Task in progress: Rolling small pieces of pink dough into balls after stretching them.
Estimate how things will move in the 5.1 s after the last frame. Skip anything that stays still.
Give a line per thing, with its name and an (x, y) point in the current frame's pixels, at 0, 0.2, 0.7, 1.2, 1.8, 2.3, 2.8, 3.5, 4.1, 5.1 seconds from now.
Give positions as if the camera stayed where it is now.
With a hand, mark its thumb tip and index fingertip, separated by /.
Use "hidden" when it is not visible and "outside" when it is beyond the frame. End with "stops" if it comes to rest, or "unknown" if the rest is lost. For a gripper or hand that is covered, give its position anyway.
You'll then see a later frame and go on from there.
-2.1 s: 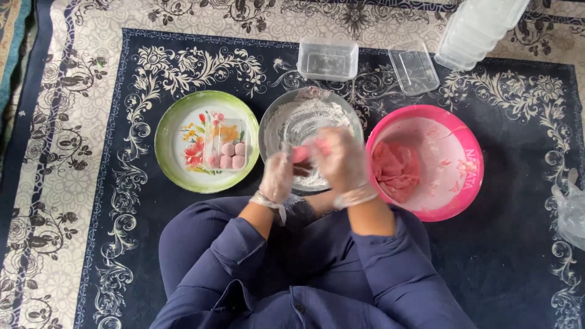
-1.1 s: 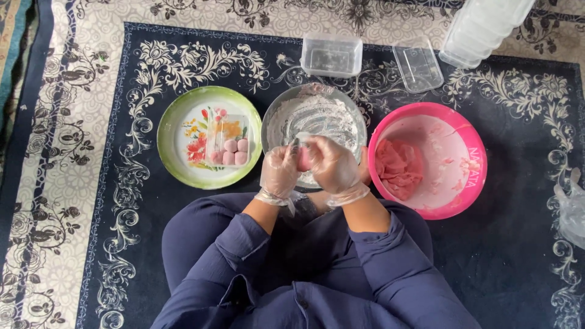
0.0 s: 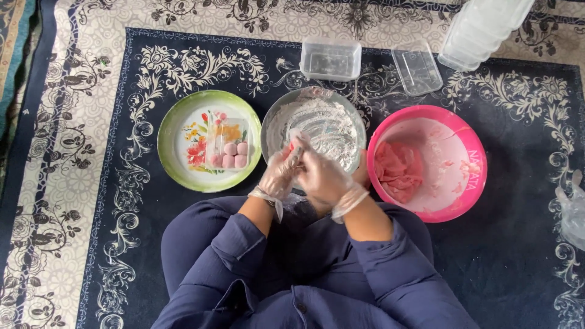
small piece of pink dough: (294, 149) (303, 143) (303, 154) (299, 154) (306, 151) (315, 140) (298, 149) (304, 153) (308, 151) (293, 149)
left hand: (298, 154)/(307, 150) (300, 147)/(307, 145) (289, 145)/(304, 146) (291, 151)/(305, 154) (279, 141)/(289, 145) (272, 142)/(258, 128) (306, 146)/(310, 147) (297, 146)/(307, 153) (282, 134)/(286, 145) (299, 139)/(303, 152)
right hand: (299, 169)/(299, 152) (325, 146)/(326, 120) (296, 150)/(296, 143) (286, 149)/(290, 139) (322, 134)/(320, 140) (364, 122)/(366, 126) (294, 167)/(297, 144) (301, 140)/(302, 123) (330, 132)/(327, 133) (300, 159)/(296, 142)

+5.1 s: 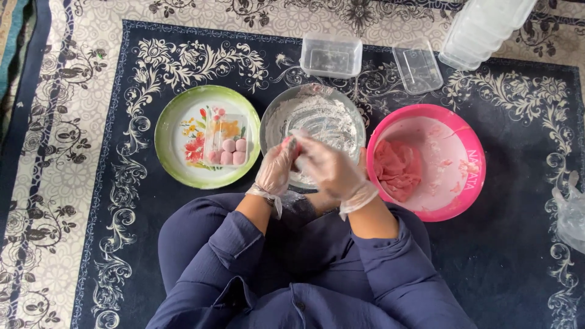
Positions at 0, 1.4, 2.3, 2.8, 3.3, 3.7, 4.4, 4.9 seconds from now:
small piece of pink dough: (292, 148) (314, 134) (298, 154) (295, 152) (300, 156) (303, 146) (300, 148) (296, 143)
left hand: (298, 137)/(302, 151) (263, 134)/(269, 143) (300, 160)/(306, 152) (315, 155)/(302, 162) (293, 146)/(305, 153) (276, 133)/(278, 145) (302, 144)/(297, 143) (297, 139)/(301, 135)
right hand: (299, 158)/(295, 140) (357, 128)/(362, 122) (294, 170)/(293, 133) (301, 165)/(288, 152) (300, 161)/(296, 144) (334, 150)/(331, 137) (321, 145)/(313, 143) (311, 150)/(311, 126)

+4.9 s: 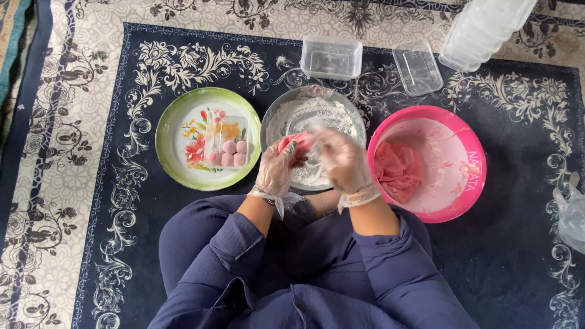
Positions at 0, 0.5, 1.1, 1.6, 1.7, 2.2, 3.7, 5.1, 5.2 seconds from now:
small piece of pink dough: (296, 144) (305, 142) (312, 138) (301, 144) (301, 145) (304, 150) (306, 255) (339, 275) (339, 273)
left hand: (297, 141)/(302, 137) (285, 135)/(288, 137) (272, 135)/(275, 135) (295, 141)/(300, 134) (296, 141)/(303, 139) (300, 148)/(303, 151) (314, 253)/(311, 231) (288, 265)/(301, 263) (288, 267)/(300, 265)
right hand: (312, 152)/(312, 127) (328, 143)/(328, 132) (348, 128)/(349, 128) (312, 147)/(312, 131) (313, 151)/(321, 123) (310, 154)/(303, 143) (320, 298)/(323, 260) (388, 283)/(390, 264) (384, 279)/(388, 254)

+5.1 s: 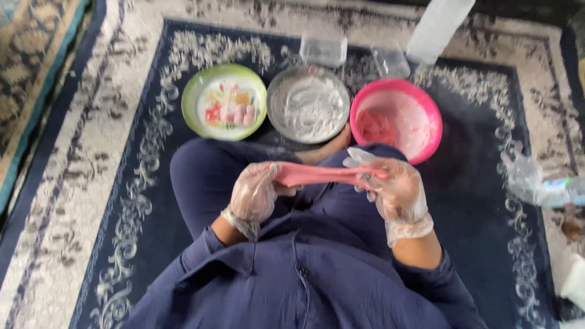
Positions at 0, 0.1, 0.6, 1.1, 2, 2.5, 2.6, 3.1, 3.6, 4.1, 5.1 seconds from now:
small piece of pink dough: (322, 175) (322, 176) (320, 144) (325, 120) (337, 115) (341, 93) (333, 97) (328, 103) (325, 118) (337, 98) (325, 117)
left hand: (278, 165)/(290, 168) (278, 167)/(289, 171) (329, 155)/(327, 146) (327, 126)/(331, 126) (299, 106)/(302, 107) (323, 101)/(324, 98) (334, 109)/(329, 94) (322, 102)/(328, 104) (317, 115)/(314, 119) (295, 89)/(296, 93) (325, 132)/(325, 127)
right hand: (364, 180)/(365, 164) (361, 179)/(363, 159) (317, 163)/(321, 132) (313, 123)/(323, 86) (374, 122)/(377, 113) (354, 89)/(364, 90) (330, 102)/(337, 85) (316, 111)/(330, 72) (346, 120)/(338, 124) (377, 100)/(382, 91) (314, 105)/(314, 95)

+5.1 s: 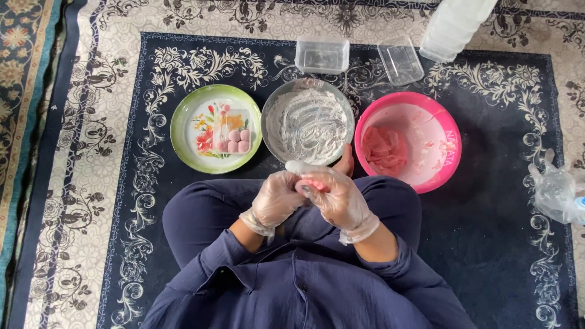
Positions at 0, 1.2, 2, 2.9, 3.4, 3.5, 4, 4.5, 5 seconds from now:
small piece of pink dough: (311, 186) (312, 159) (313, 185) (316, 160) (317, 171) (312, 176) (311, 184) (317, 151) (302, 158)
left hand: (314, 192)/(315, 184) (321, 171)/(316, 161) (305, 188)/(300, 187) (319, 173)/(317, 151) (309, 169)/(318, 159) (311, 171)/(320, 174) (297, 182)/(299, 177) (281, 150)/(284, 146) (308, 165)/(306, 149)
right hand: (294, 188)/(294, 174) (307, 180)/(307, 149) (332, 194)/(325, 185) (316, 176)/(315, 146) (303, 184)/(312, 146) (291, 191)/(297, 156) (350, 195)/(343, 180) (353, 161)/(360, 147) (344, 164)/(325, 142)

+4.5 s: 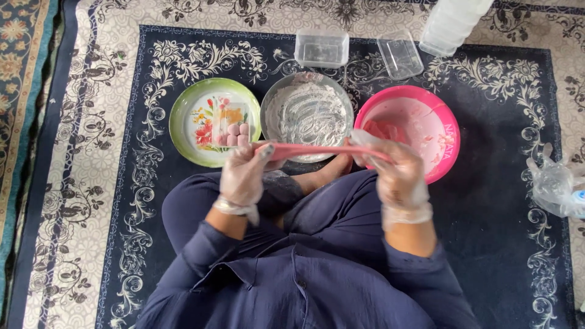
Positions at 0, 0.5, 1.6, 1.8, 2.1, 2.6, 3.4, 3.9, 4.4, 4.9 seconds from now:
small piece of pink dough: (315, 150) (301, 157) (323, 184) (327, 178) (325, 148) (298, 159) (313, 187) (314, 173) (314, 166) (320, 153)
left hand: (280, 149)/(282, 144) (307, 164)/(304, 148) (284, 177)/(281, 182) (268, 169)/(268, 172) (278, 151)/(279, 147) (302, 167)/(303, 157) (319, 194)/(312, 190) (320, 181)/(298, 136) (304, 172)/(299, 170) (278, 152)/(278, 155)
right hand: (351, 159)/(359, 146) (343, 163)/(324, 141) (363, 190)/(367, 177) (382, 182)/(383, 169) (368, 148)/(373, 145) (333, 173)/(330, 152) (314, 195)/(318, 180) (320, 179)/(325, 172) (335, 169)/(340, 145) (366, 152)/(373, 141)

